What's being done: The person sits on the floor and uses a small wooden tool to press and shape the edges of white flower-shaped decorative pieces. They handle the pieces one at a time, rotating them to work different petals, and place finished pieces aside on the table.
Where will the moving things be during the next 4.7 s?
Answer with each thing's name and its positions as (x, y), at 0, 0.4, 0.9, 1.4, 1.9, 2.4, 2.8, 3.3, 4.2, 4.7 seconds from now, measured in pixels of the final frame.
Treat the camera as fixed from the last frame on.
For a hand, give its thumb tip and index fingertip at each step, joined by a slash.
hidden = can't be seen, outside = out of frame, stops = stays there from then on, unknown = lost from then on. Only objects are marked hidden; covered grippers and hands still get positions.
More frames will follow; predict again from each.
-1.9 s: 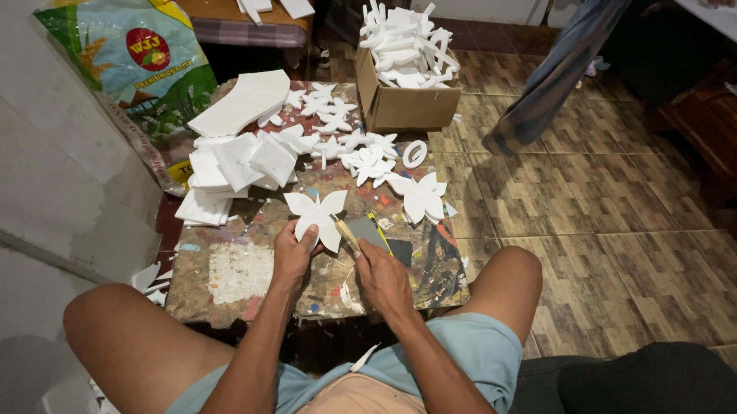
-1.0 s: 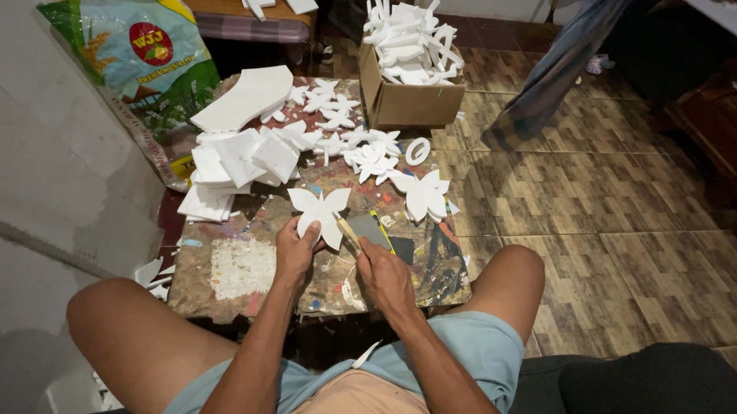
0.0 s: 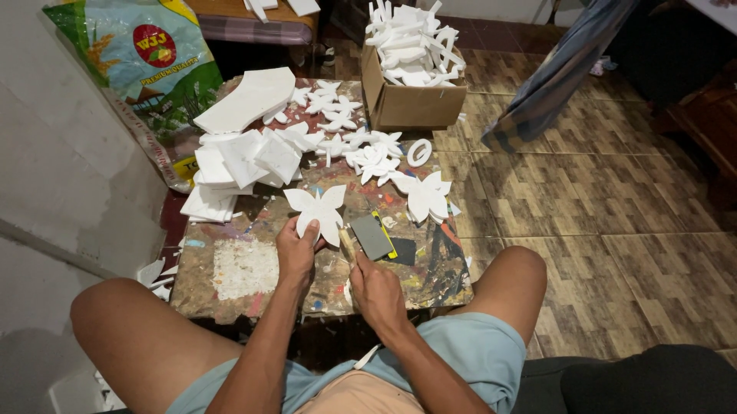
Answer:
small wooden stick tool: (348, 246) (345, 251) (350, 239) (337, 237) (336, 235) (336, 235) (335, 235) (337, 237) (339, 243) (338, 246)
right hand: (353, 268)/(353, 251) (347, 276)/(349, 261) (358, 263)/(356, 242) (348, 268)/(348, 237) (345, 270)/(347, 236) (344, 270)/(347, 236) (342, 271)/(347, 237) (345, 272)/(350, 238) (344, 277)/(350, 243) (341, 276)/(346, 250)

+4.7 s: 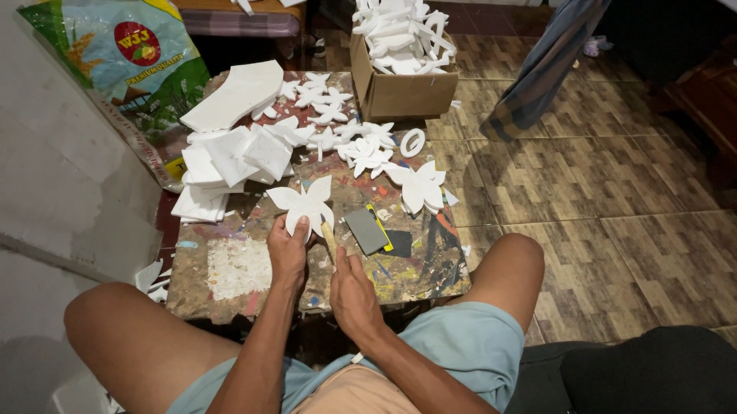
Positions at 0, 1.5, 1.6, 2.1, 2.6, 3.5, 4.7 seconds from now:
small wooden stick tool: (330, 241) (347, 205) (348, 205) (369, 201) (348, 236) (331, 242) (337, 216)
right hand: (334, 272)/(338, 246) (323, 233)/(351, 209) (323, 229)/(347, 208) (357, 222)/(362, 212) (356, 261)/(354, 246) (339, 261)/(333, 251) (343, 235)/(338, 227)

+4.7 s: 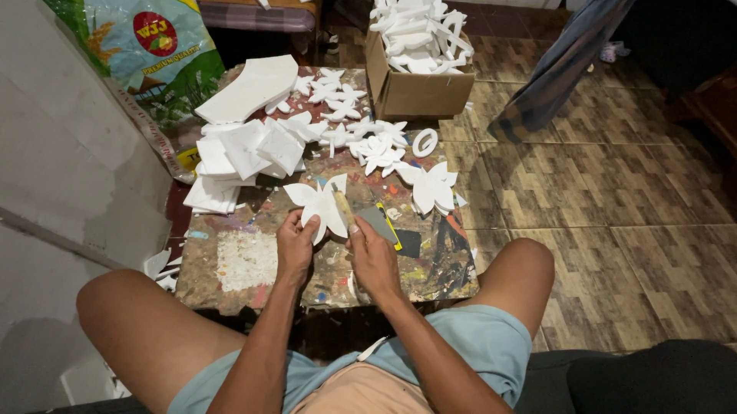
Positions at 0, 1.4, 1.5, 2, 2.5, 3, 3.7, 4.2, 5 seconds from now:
small wooden stick tool: (347, 213) (337, 216) (337, 216) (338, 221) (338, 225) (338, 233) (339, 246) (335, 225) (323, 222)
right hand: (352, 232)/(347, 224) (343, 233)/(343, 216) (342, 237)/(342, 219) (342, 246)/(344, 228) (341, 252)/(344, 233) (344, 260)/(345, 240) (344, 273)/(346, 249) (337, 248)/(337, 229) (326, 245)/(327, 225)

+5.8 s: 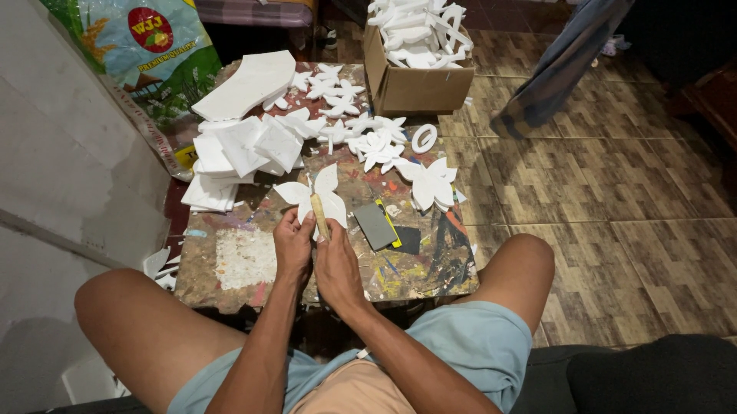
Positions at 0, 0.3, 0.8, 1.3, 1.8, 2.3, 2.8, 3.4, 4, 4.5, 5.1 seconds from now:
small wooden stick tool: (321, 217) (322, 217) (324, 220) (325, 218) (325, 222) (326, 226) (326, 230) (327, 233) (328, 239) (328, 247) (345, 224)
right hand: (324, 239)/(326, 222) (323, 240)/(323, 223) (327, 244)/(328, 225) (328, 243)/(329, 223) (330, 247)/(329, 228) (331, 251)/(331, 231) (332, 253)/(332, 235) (333, 260)/(331, 239) (332, 265)/(332, 243) (332, 274)/(334, 251) (353, 240)/(347, 230)

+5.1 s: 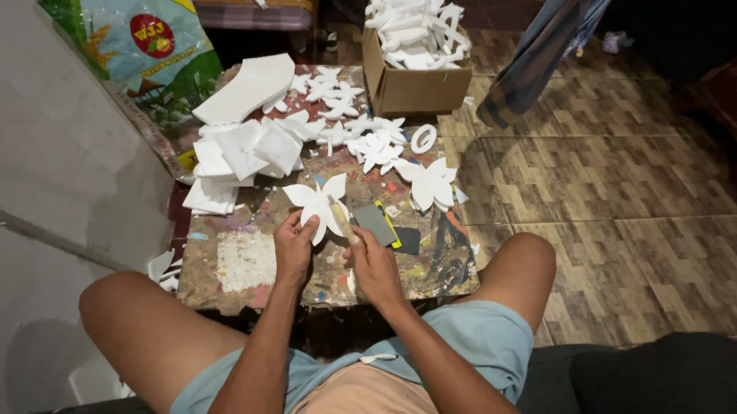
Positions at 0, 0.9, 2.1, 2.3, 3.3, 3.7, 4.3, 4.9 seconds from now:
white foam butterfly cutout: (319, 204) (317, 203) (328, 213) (341, 209) (335, 250) (334, 218) stops
small wooden stick tool: (344, 225) (341, 235) (367, 214) (378, 213) (375, 211) (383, 231) (363, 230) (343, 230)
left hand: (315, 216)/(313, 211) (314, 217)/(310, 211) (303, 214)/(316, 221) (302, 216)/(300, 210) (320, 227)/(300, 201) (322, 224)/(323, 219) (319, 220)/(319, 214) (323, 221)/(320, 215)
right hand: (353, 241)/(347, 231) (350, 256)/(345, 242) (348, 233)/(365, 221) (360, 229)/(371, 222) (359, 231)/(369, 223) (366, 229)/(374, 232) (367, 249)/(364, 239) (349, 253)/(350, 238)

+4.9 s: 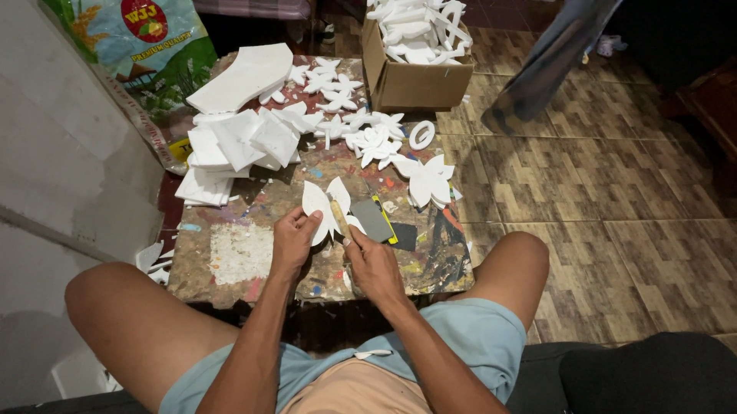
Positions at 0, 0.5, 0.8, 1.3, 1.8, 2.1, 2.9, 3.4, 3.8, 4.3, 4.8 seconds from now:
white foam butterfly cutout: (328, 210) (328, 211) (328, 211) (328, 211) (328, 211) (328, 211) (326, 210) (325, 210) (323, 207) (313, 203) (319, 188)
small wooden stick tool: (342, 222) (341, 222) (341, 222) (341, 222) (343, 227) (343, 229) (341, 239) (340, 244) (340, 246) (368, 237) (372, 197)
left hand: (321, 212)/(317, 206) (322, 212)/(319, 205) (322, 212)/(319, 205) (322, 212)/(319, 204) (320, 211)/(318, 204) (320, 211)/(318, 204) (317, 211)/(315, 204) (315, 211)/(312, 203) (314, 209)/(311, 202) (305, 203)/(301, 202) (330, 202)/(318, 206)
right hand: (347, 245)/(348, 230) (346, 247)/(347, 230) (347, 246)/(349, 229) (346, 247)/(348, 230) (347, 252)/(350, 235) (347, 254)/(349, 235) (347, 263)/(350, 245) (346, 269)/(349, 249) (347, 270)/(349, 251) (364, 265)/(366, 249) (348, 209)/(356, 208)

